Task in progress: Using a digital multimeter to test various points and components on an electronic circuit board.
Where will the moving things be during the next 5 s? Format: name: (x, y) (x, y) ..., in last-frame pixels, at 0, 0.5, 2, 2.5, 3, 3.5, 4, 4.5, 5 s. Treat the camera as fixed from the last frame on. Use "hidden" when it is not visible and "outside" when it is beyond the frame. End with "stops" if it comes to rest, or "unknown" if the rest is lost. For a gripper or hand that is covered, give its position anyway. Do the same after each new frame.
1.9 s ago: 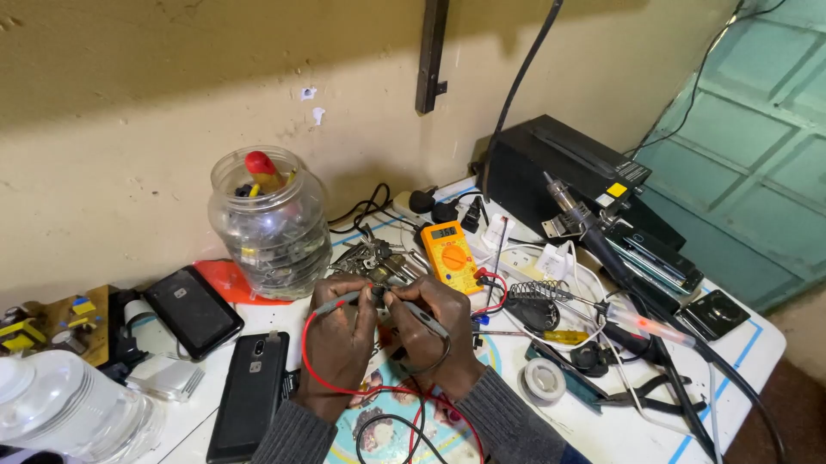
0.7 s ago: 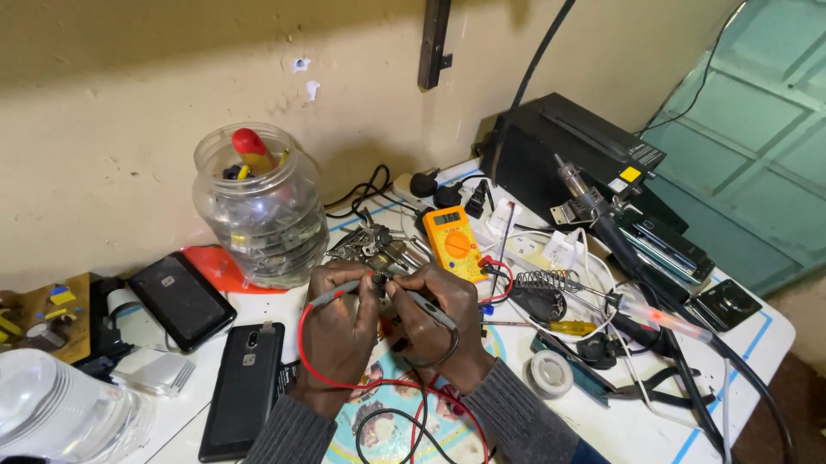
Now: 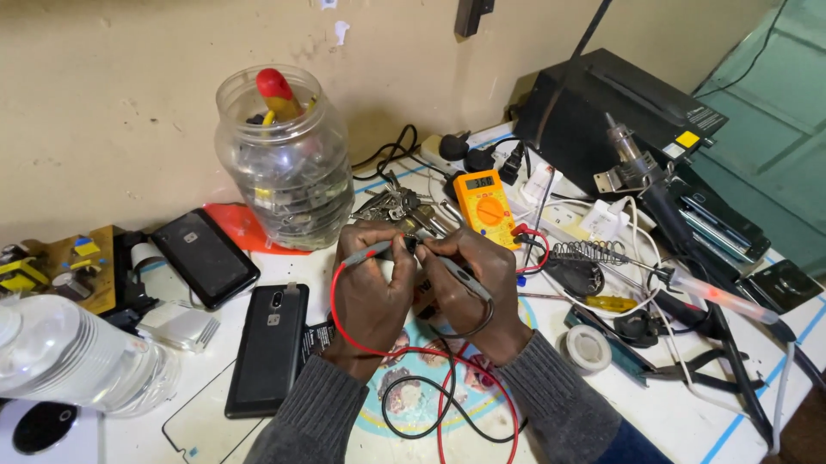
grey multimeter probe with red lead: (368, 253) (373, 256) (364, 260) (364, 259) (365, 259) (364, 260) (352, 250) stops

